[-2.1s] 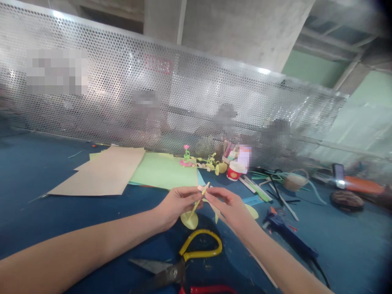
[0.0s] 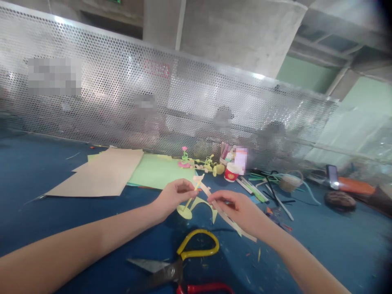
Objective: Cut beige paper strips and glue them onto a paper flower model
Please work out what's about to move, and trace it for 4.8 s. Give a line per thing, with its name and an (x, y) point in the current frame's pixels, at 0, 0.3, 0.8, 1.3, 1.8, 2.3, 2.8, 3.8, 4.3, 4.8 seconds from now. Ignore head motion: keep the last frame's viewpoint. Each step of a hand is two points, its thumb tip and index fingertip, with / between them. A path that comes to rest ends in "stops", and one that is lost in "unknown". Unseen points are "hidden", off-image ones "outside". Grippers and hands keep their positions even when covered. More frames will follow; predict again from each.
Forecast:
yellow paper flower model: (191, 198) (194, 201) (195, 198) (192, 202) (203, 208) (202, 205) (192, 215) (208, 194) stops
beige paper strip: (223, 212) (221, 208) (227, 217) (207, 246) (222, 242) (225, 245) (177, 251) (244, 179) (238, 186) (239, 186)
left hand: (198, 193)/(194, 191) (198, 202)/(196, 194) (198, 200)/(196, 199) (199, 205)/(200, 203) (203, 211)/(205, 207) (202, 208)/(202, 205) (206, 222)/(206, 218) (207, 197)/(211, 181) (209, 200)/(214, 184) (208, 198)/(215, 186)
right hand: (216, 201)/(208, 202) (218, 199)/(209, 201) (220, 205)/(210, 203) (206, 203)/(202, 206) (212, 184)/(211, 185) (231, 256)/(220, 250) (208, 216)/(202, 217) (224, 179)/(227, 182) (220, 185)/(221, 186) (220, 188)/(217, 186)

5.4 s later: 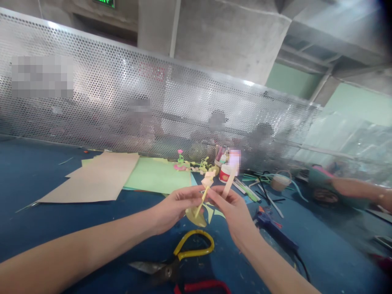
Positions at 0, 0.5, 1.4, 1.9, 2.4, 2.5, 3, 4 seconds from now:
yellow paper flower model: (203, 198) (198, 195) (198, 192) (202, 195) (202, 206) (203, 209) (203, 213) (203, 214)
beige paper strip: (227, 188) (218, 188) (216, 195) (214, 190) (213, 200) (212, 204) (213, 211) (213, 209)
left hand: (203, 201)/(209, 191) (203, 198)/(206, 196) (201, 192)/(204, 190) (205, 199)/(208, 200) (206, 211)/(208, 207) (206, 213)/(209, 209) (206, 218)/(209, 213) (207, 219)/(210, 215)
right hand: (208, 190)/(208, 192) (212, 191)/(208, 193) (272, 223)/(277, 216) (216, 195)/(213, 191) (217, 196)/(212, 190) (215, 199)/(211, 192) (215, 205)/(213, 201) (214, 205)/(210, 195)

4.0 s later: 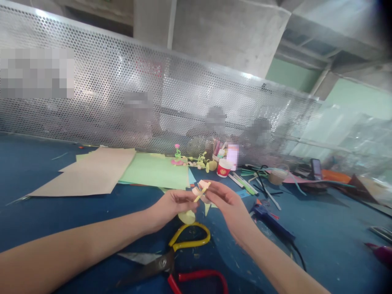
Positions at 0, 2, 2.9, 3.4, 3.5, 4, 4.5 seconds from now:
yellow paper flower model: (195, 201) (176, 181) (177, 181) (174, 179) (174, 179) (175, 179) (182, 178)
beige paper strip: (206, 195) (183, 179) (189, 182) (181, 177) (180, 177) (183, 180) (197, 181)
left hand: (199, 205)/(202, 202) (179, 181)/(182, 183) (179, 181)/(184, 183) (177, 179)/(181, 182) (177, 179)/(181, 182) (177, 180)/(182, 181) (186, 180)/(189, 179)

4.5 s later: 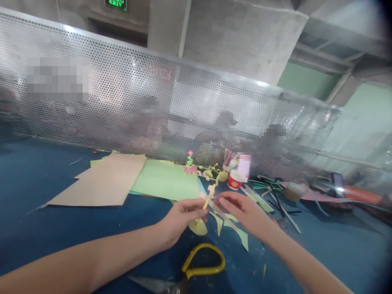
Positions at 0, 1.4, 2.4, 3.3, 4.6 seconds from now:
yellow paper flower model: (205, 207) (222, 214) (229, 223) stops
beige paper strip: (221, 212) (234, 213) (236, 211) (254, 248) (259, 251)
left hand: (210, 211)/(211, 208) (228, 218)/(228, 210) (234, 226)/(231, 206) (234, 228)/(230, 204) (236, 229)/(234, 210)
right hand: (219, 201)/(214, 202) (240, 218)/(237, 215) (241, 220)/(236, 218) (243, 218)/(246, 226) (244, 216)/(238, 214)

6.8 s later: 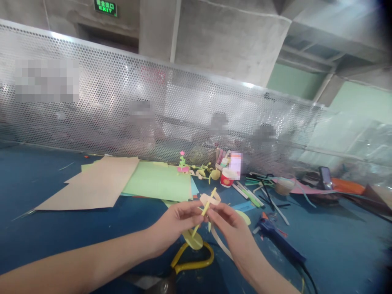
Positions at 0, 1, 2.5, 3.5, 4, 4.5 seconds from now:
beige paper strip: (216, 235) (216, 238) (209, 235) (214, 227) (218, 228) (214, 230)
blue hot glue gun: (282, 242) (282, 242) (282, 242) (282, 242) (283, 240) (288, 230)
left hand: (205, 218)/(210, 208) (205, 223)/(204, 194) (204, 219)/(205, 214) stops
right hand: (209, 209)/(206, 208) (209, 211)/(207, 213) (205, 214)/(205, 206) (214, 213)/(215, 208) (277, 241)/(281, 239) (276, 236)/(280, 242)

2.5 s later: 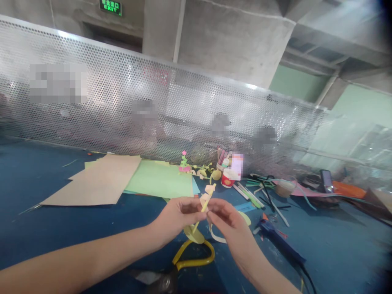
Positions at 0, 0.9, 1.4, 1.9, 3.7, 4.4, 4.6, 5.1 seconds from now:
beige paper strip: (213, 232) (218, 224) (222, 225) (217, 227) (219, 229) (217, 226) stops
blue hot glue gun: (281, 243) (281, 243) (284, 239) (289, 229) hidden (274, 228) (285, 241) (285, 241)
left hand: (208, 216)/(209, 212) (207, 211)/(207, 209) (209, 210)/(210, 208) (208, 210)/(209, 209) (209, 210)/(212, 207) (207, 210)/(209, 206) (207, 210)/(210, 207) (206, 212)/(207, 201)
right hand: (209, 211)/(208, 204) (218, 210)/(218, 206) (278, 241)/(282, 239) (277, 235)/(281, 241) unknown

